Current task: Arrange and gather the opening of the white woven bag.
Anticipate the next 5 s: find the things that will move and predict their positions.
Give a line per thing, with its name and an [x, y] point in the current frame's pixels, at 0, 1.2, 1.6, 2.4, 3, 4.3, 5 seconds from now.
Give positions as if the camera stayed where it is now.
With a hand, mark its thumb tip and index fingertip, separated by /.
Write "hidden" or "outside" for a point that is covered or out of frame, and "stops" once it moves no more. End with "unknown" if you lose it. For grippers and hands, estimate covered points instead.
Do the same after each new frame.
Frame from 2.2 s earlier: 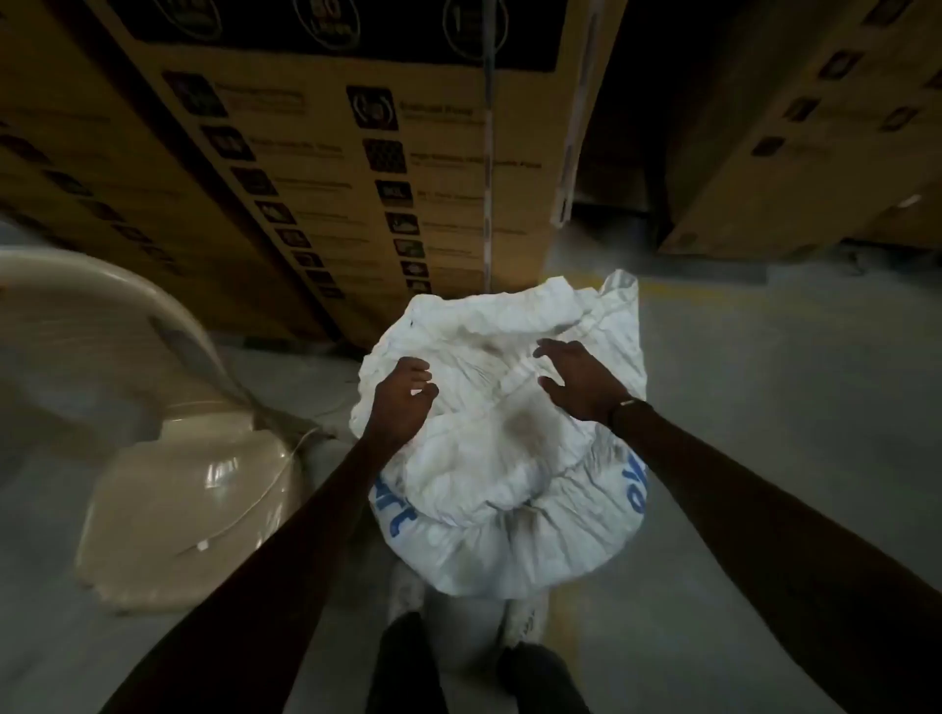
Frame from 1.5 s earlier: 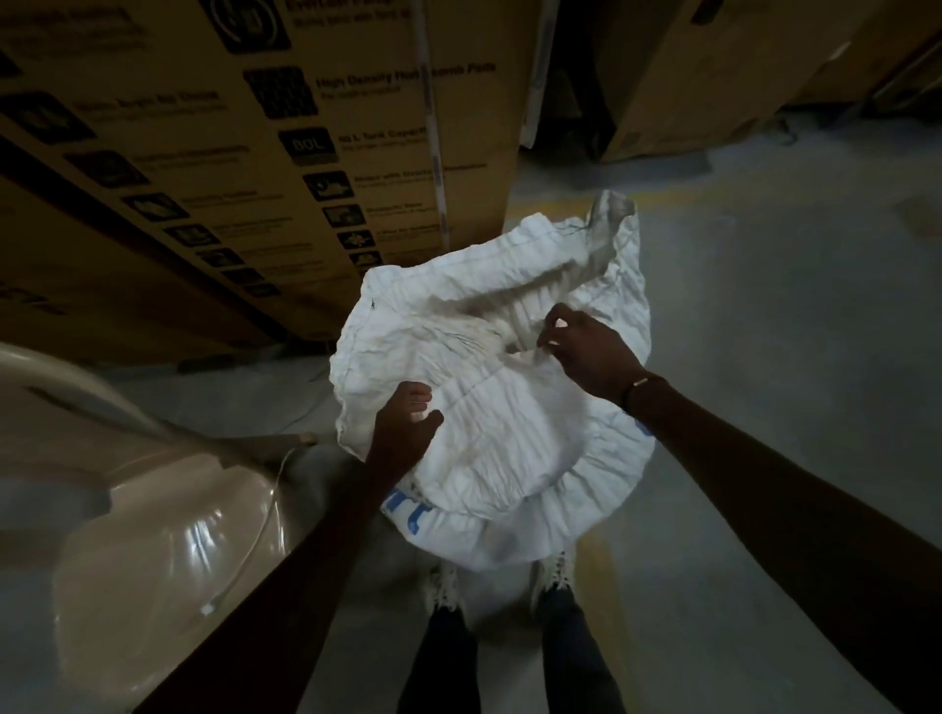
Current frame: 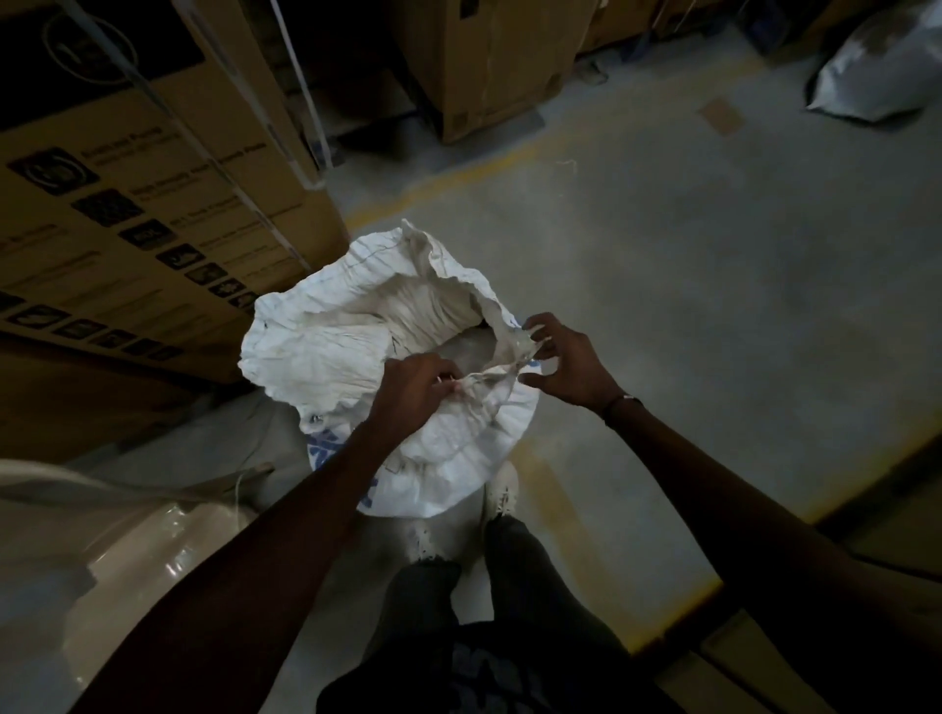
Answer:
white woven bag: [400, 375] [466, 372] [450, 366] [433, 381] [412, 390] [408, 387] [397, 394]
left hand: [457, 382]/[457, 381] [497, 292]/[495, 288] [477, 274]/[462, 270] [434, 297]/[436, 290] [399, 334]/[395, 303] [404, 297]/[401, 291] [369, 348]/[366, 304]
right hand: [521, 381]/[525, 336] [511, 323]/[525, 289] [495, 311]/[506, 304] [473, 321]/[473, 278] [443, 304]/[443, 292] [433, 288]/[428, 276] [406, 314]/[406, 296]

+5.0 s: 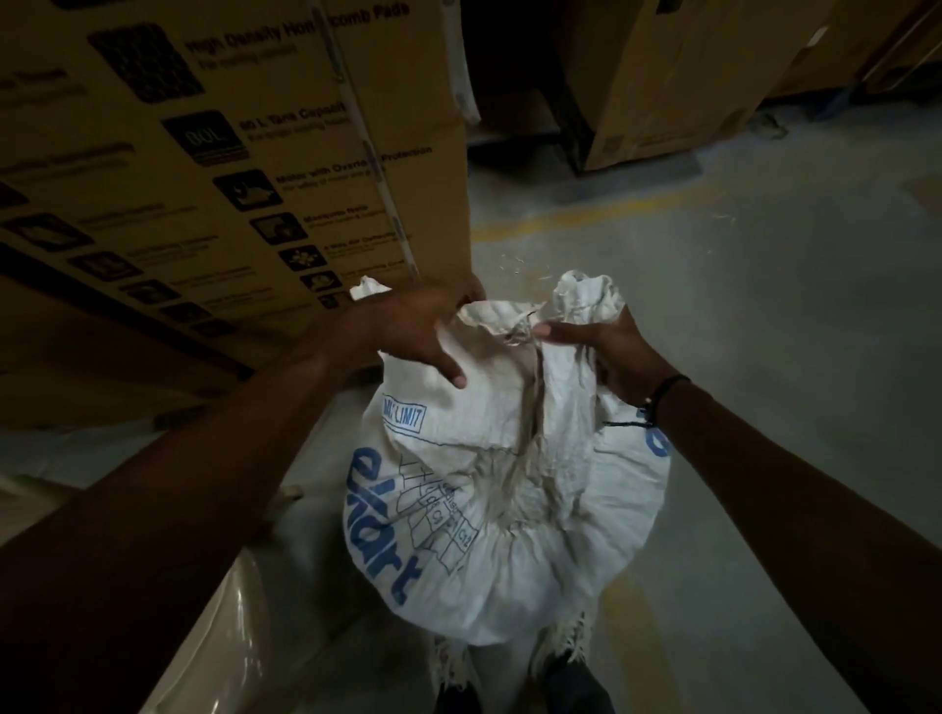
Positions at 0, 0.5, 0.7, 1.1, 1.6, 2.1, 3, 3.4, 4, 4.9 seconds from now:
white woven bag: [500, 464] [491, 465] [490, 465] [493, 459] [500, 470] [519, 462] [499, 467] [490, 469] [515, 460] [498, 483]
left hand: [470, 379]/[480, 313] [498, 311]/[495, 285] [485, 302]/[472, 263] [398, 257]/[381, 257] [511, 366]/[487, 312] [556, 329]/[506, 270] unknown
right hand: [538, 340]/[544, 312] [489, 347]/[501, 310] [493, 340]/[501, 311] [513, 346]/[513, 316] [495, 321]/[502, 301] [538, 231]/[485, 286] unknown

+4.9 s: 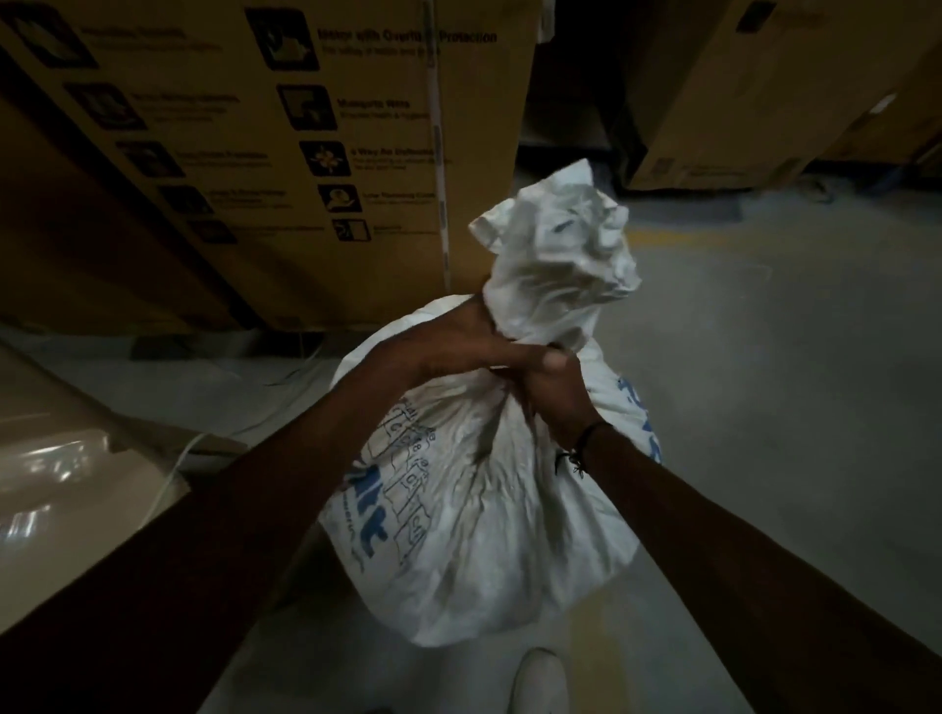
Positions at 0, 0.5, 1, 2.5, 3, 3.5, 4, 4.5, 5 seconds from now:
white woven bag: [493, 442] [494, 454] [505, 444] [508, 413] [513, 412] [503, 433] [498, 414] [500, 418] [497, 441]
left hand: [549, 362]/[547, 320] [562, 447]/[501, 390] [534, 382]/[495, 353] [539, 441]/[529, 367] [536, 423]/[524, 388] [517, 431]/[530, 390] [489, 398]/[505, 397] [474, 426]/[523, 378] [463, 409]/[486, 456]
right hand: [495, 360]/[509, 344] [492, 406]/[481, 389] [503, 395]/[504, 352] [519, 404]/[503, 367] [525, 416]/[504, 386] [488, 461]/[485, 437] [479, 393]/[497, 379] [489, 401]/[501, 386] [482, 441]/[504, 403]

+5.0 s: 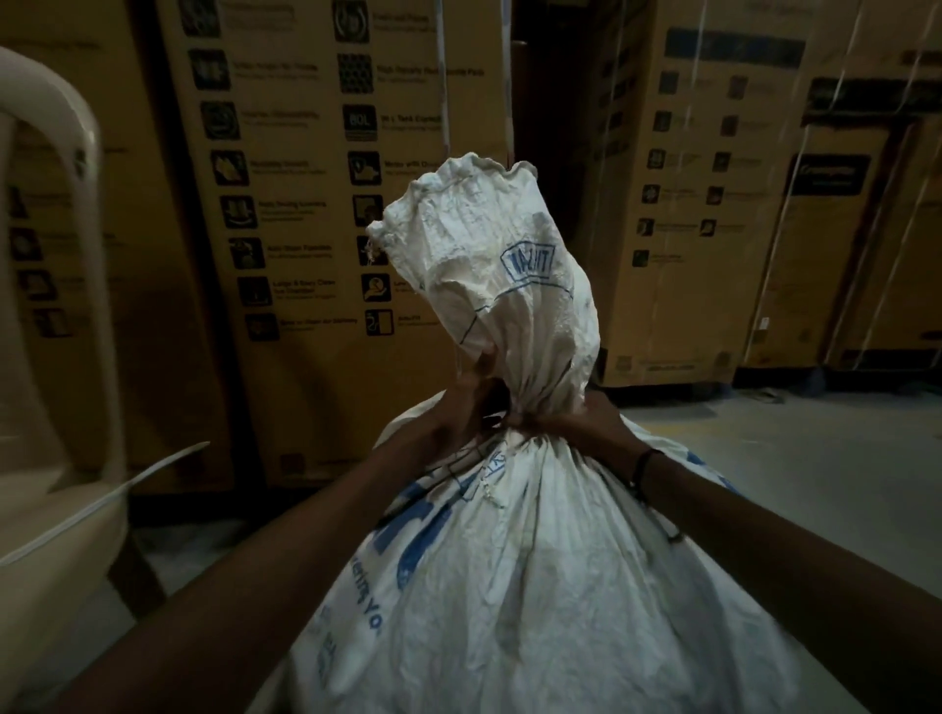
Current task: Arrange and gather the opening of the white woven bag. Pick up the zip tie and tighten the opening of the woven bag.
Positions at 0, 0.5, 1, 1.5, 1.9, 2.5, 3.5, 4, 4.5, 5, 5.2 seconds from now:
white zip tie: [91, 509] outside outside [76, 506] [301, 395] hidden [622, 392] [624, 386] [535, 415] [524, 402] [512, 413]
left hand: [492, 352]/[525, 413] [374, 401]/[362, 421] outside [44, 517]/[53, 517] [286, 395]/[290, 406] [432, 400]/[447, 412] [454, 418]/[455, 405] [491, 419]/[491, 399] [500, 418]/[523, 407] [527, 393]/[528, 390] [520, 405]/[519, 400]
right hand: [518, 423]/[534, 392] [376, 421]/[404, 396] [61, 520]/[38, 495] [155, 468]/[149, 470] [379, 390]/[372, 387] [661, 330]/[646, 338] [630, 393]/[625, 403] [632, 375]/[645, 404] [613, 387]/[599, 411] [566, 429]/[561, 433] [562, 410]/[551, 411]

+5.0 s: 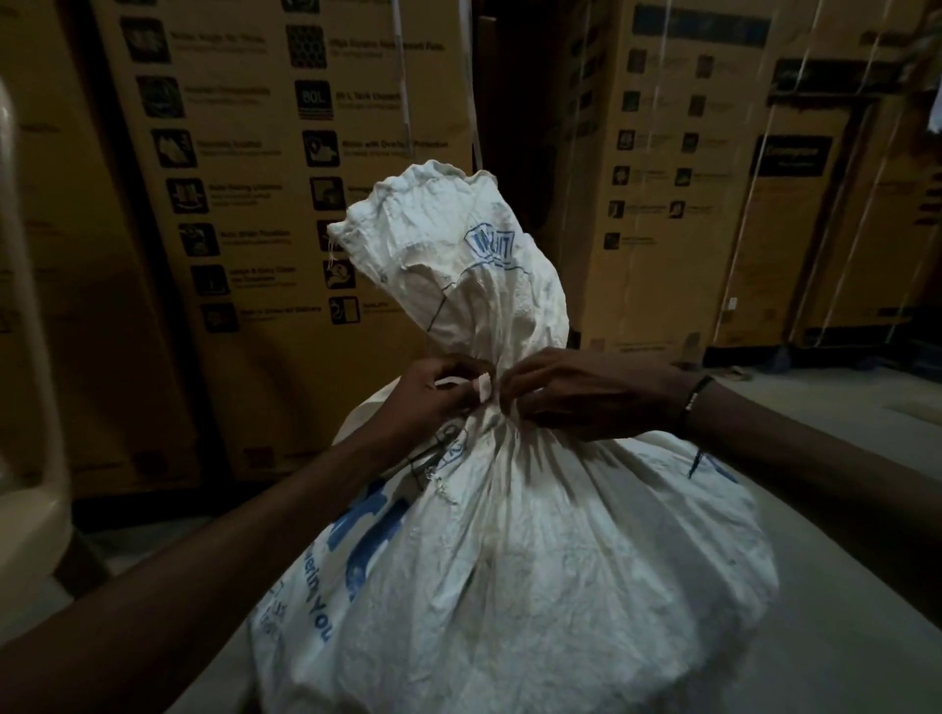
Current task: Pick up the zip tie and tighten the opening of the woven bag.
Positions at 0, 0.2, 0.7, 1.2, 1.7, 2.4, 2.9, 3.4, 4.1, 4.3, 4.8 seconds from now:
white woven bag: [515, 493] [514, 493] [512, 499] [509, 503] [509, 503] [508, 499] [506, 497] [505, 498] [498, 496] [498, 501] [499, 509]
white zip tie: [484, 389] [473, 400] [464, 408] [459, 407] [465, 407] [489, 412] [509, 415] [509, 418] [522, 415] [523, 413] [543, 451]
left hand: [489, 379]/[491, 376] [482, 391]/[482, 386] [459, 417]/[460, 407] [458, 422]/[458, 404] [461, 419]/[461, 403] [483, 420]/[478, 408] [490, 420]/[498, 406] [491, 420]/[499, 419] [497, 442]/[504, 435] [504, 433]/[528, 408] [542, 451]/[546, 448]
right hand: [527, 414]/[523, 419] [525, 395]/[514, 397] [485, 389]/[497, 406] [485, 392]/[502, 410] [485, 395]/[503, 414] [514, 409]/[497, 411] [514, 403]/[516, 396] [521, 418]/[513, 402] [540, 411]/[533, 399] [543, 411]/[534, 403] [538, 415]/[534, 408]

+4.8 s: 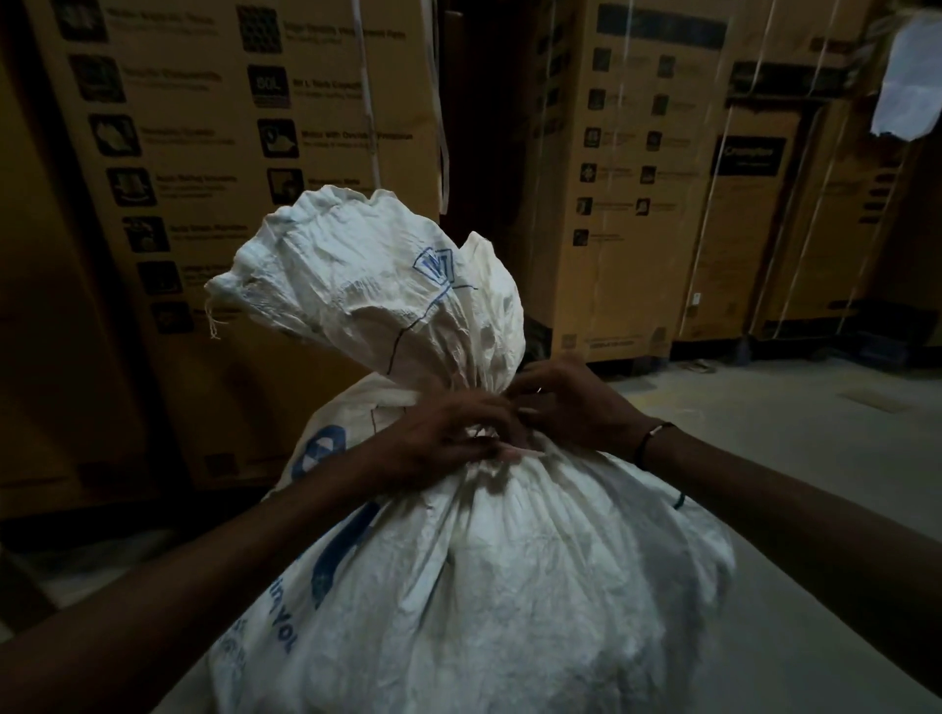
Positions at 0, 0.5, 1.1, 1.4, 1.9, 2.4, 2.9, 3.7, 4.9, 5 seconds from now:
white zip tie: [512, 448] [508, 442] [495, 412] [499, 404] [501, 404] [504, 397] [509, 395] [508, 398] stops
left hand: [511, 447]/[515, 444] [505, 439]/[507, 459] [499, 428]/[496, 427] [491, 420]/[481, 429] [488, 422]/[486, 428] [500, 417]/[487, 413] [523, 411]/[487, 404] [512, 410]/[492, 400] [486, 415]/[505, 392] [484, 415]/[503, 394]
right hand: [507, 411]/[504, 404] [502, 416]/[495, 407] [506, 405]/[499, 393] [514, 408]/[506, 388] [511, 404]/[505, 389] [514, 406]/[506, 386] [539, 370]/[510, 390] [518, 403]/[509, 391] [530, 400]/[519, 400] [530, 397]/[519, 400]

